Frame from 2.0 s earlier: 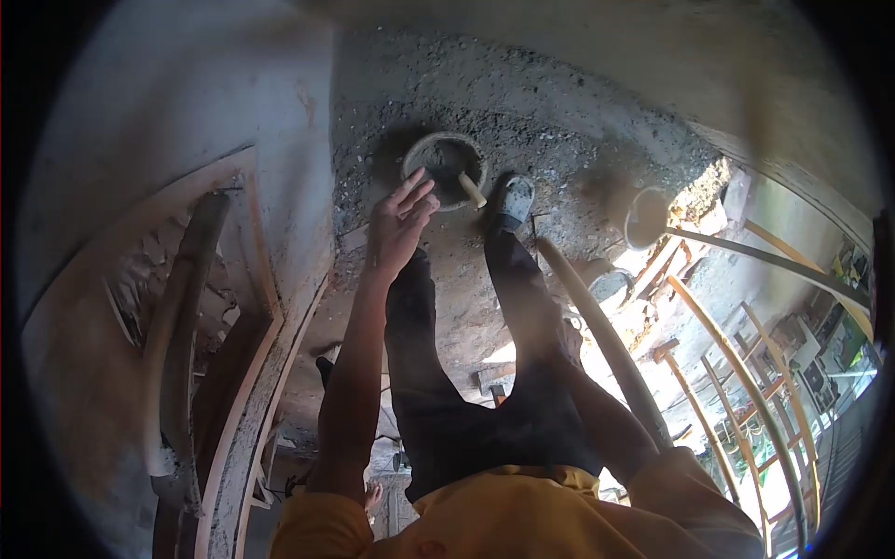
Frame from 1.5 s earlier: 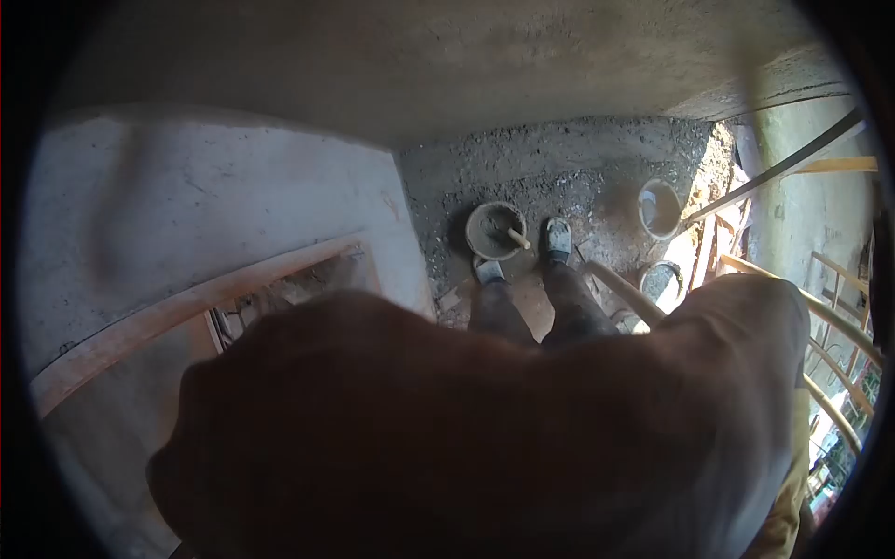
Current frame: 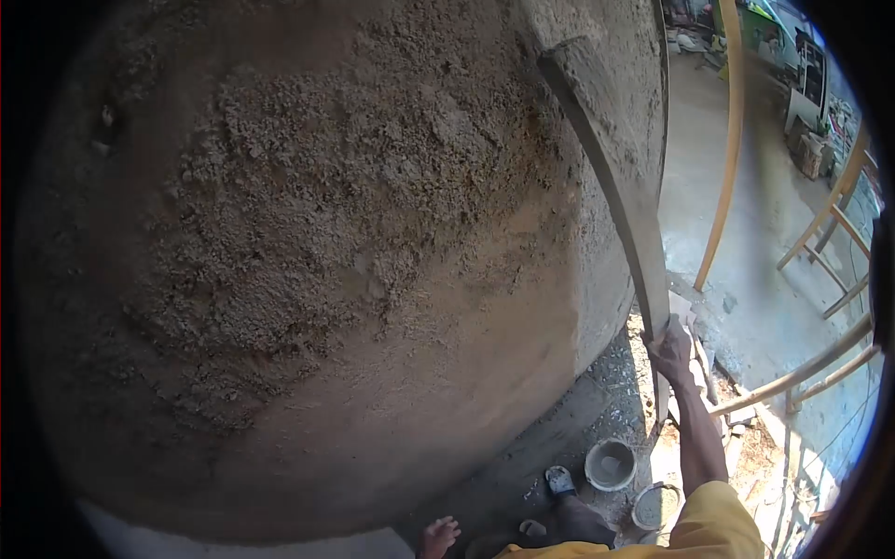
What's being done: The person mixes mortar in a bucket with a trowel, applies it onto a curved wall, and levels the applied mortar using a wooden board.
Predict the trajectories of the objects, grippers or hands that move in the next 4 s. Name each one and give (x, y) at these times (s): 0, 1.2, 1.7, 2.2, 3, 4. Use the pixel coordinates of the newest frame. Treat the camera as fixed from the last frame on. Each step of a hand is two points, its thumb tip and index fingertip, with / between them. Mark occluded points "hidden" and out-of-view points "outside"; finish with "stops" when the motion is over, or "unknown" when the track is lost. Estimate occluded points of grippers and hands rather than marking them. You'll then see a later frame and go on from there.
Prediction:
long wooden screed board: (643, 266) (556, 310) (496, 351) (454, 305) (382, 318) (299, 347)
left hand: (448, 528)/(447, 520) (401, 499)/(411, 487) (340, 518)/(355, 505) (299, 501)/(318, 484) (233, 485)/(263, 462) (197, 491)/(217, 477)
right hand: (650, 335)/(667, 323) (477, 345)/(508, 327) (482, 345)/(488, 359) (446, 227)/(463, 251) (514, 56)/(499, 65) (501, 93)/(494, 84)

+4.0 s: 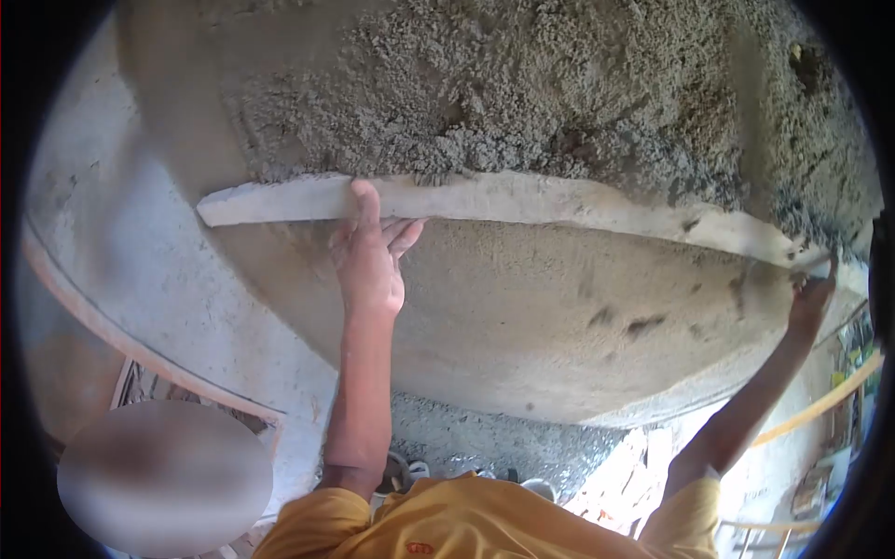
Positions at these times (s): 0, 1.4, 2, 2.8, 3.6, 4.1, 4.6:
long wooden screed board: (559, 200) (648, 138) (670, 48) (669, 30) hidden hidden hidden
left hand: (358, 187)/(374, 199) (334, 124)/(348, 132) (360, 22)/(369, 55) (295, 7)/(317, 38) unknown
right hand: (824, 262)/(819, 249) (860, 213)/(848, 218) unknown

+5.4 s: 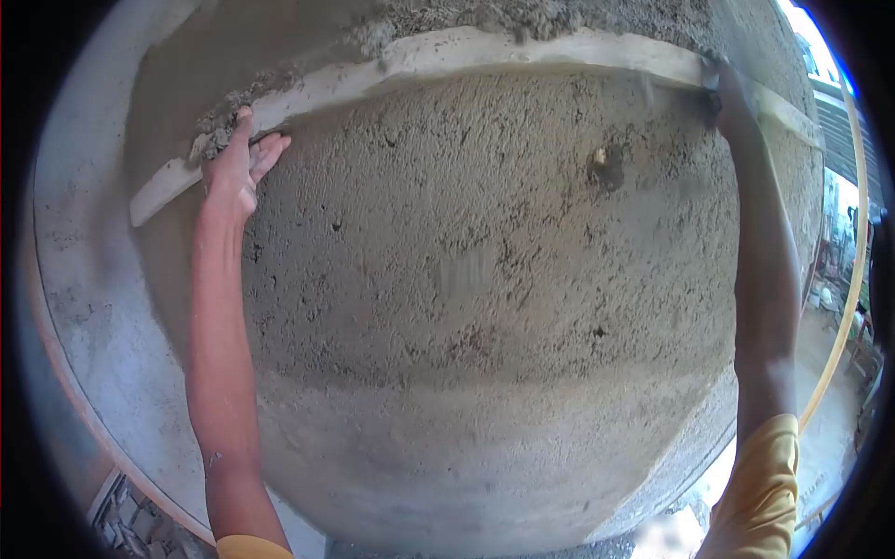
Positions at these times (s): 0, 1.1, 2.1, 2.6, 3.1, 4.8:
long wooden screed board: (482, 49) outside outside outside (541, 40) hidden
left hand: (251, 107)/(256, 119) (254, 28)/(249, 43) outside outside (240, 53)/(238, 57) unknown
right hand: (712, 49)/(705, 50) (713, 33)/(710, 42) (727, 79)/(727, 53) (729, 102)/(720, 101) (721, 128)/(719, 136) unknown

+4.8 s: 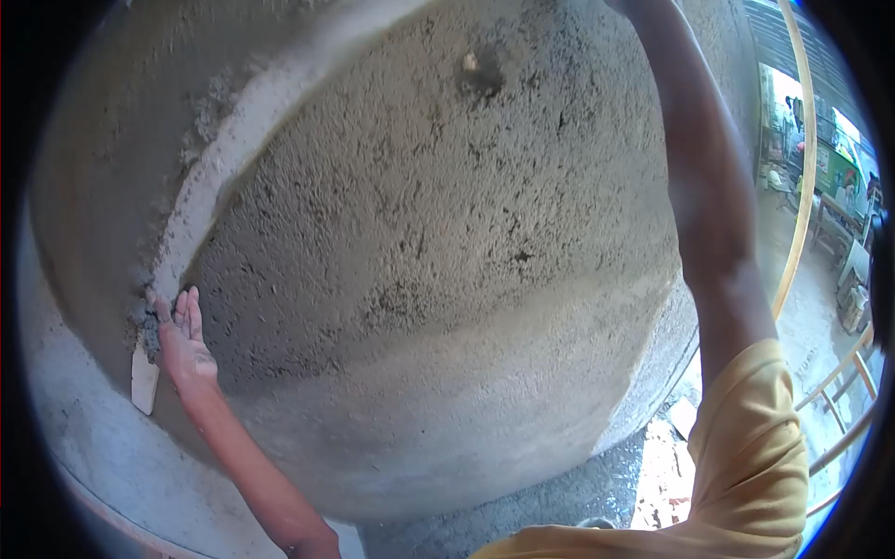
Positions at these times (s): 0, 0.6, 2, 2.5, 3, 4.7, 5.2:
long wooden screed board: hidden (392, 275) (573, 435) (528, 427) (597, 403) (710, 286) (711, 317)

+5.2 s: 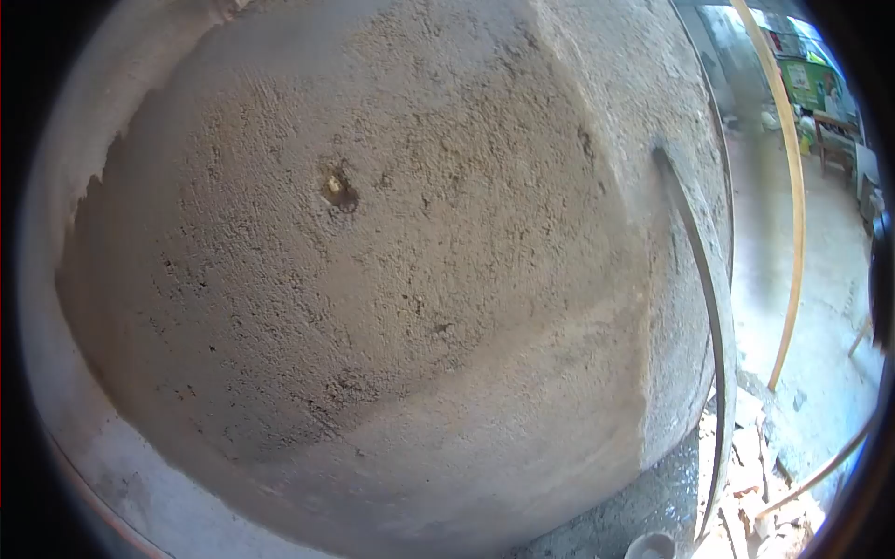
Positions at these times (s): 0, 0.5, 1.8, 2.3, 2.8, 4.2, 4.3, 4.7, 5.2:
left hand: (483, 558)/outside outside (358, 496)/(366, 502) (367, 459)/(360, 467) (336, 488)/(338, 492) (219, 442)/(207, 429) (244, 469)/(235, 456) outside outside
right hand: (633, 557)/(640, 554) outside outside outside outside outside outside outside outside

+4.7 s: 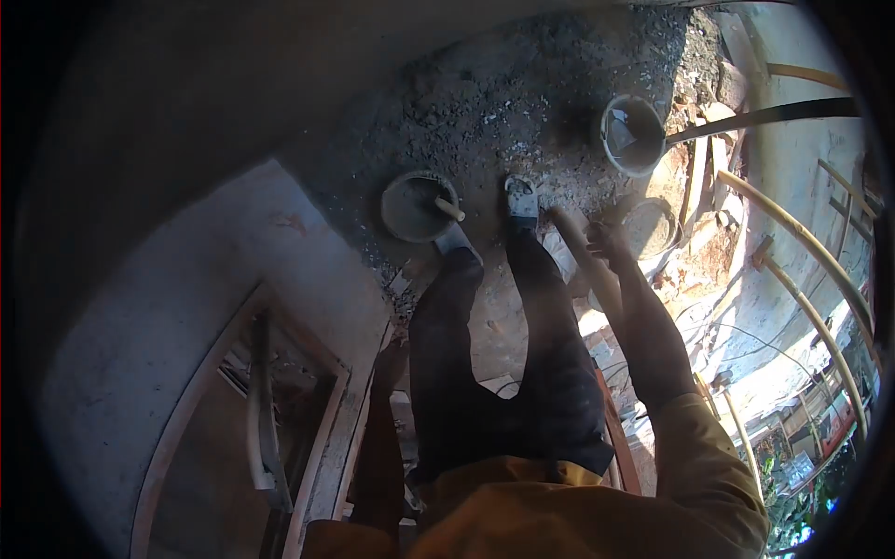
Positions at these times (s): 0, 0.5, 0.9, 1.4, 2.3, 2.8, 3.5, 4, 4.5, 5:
wooden-handled trowel: (442, 205) (442, 205) (442, 205) (442, 205) (442, 205) (442, 205) (442, 201) (491, 175) (493, 114) (481, 146)
grey water bucket: (632, 136) (628, 134) (566, 154) (435, 225) (520, 179) (633, 136) (616, 141) stops
left hand: (406, 349)/(403, 345) (448, 305)/(440, 304) (452, 346)/(434, 348) (436, 344)/(422, 354) (419, 335)/(412, 347) (421, 320)/(406, 332) (423, 330)/(417, 340) (412, 329)/(406, 342) (398, 323)/(391, 326) (402, 325)/(395, 329)
right hand: (590, 223)/(589, 223) (604, 164)/(612, 162) (583, 192)/(592, 196) (467, 241)/(471, 243) (523, 230)/(535, 221) (625, 164)/(620, 158) (440, 223)/(440, 214) (495, 199)/(498, 194) (490, 123)/(498, 123) (485, 163)/(495, 162)

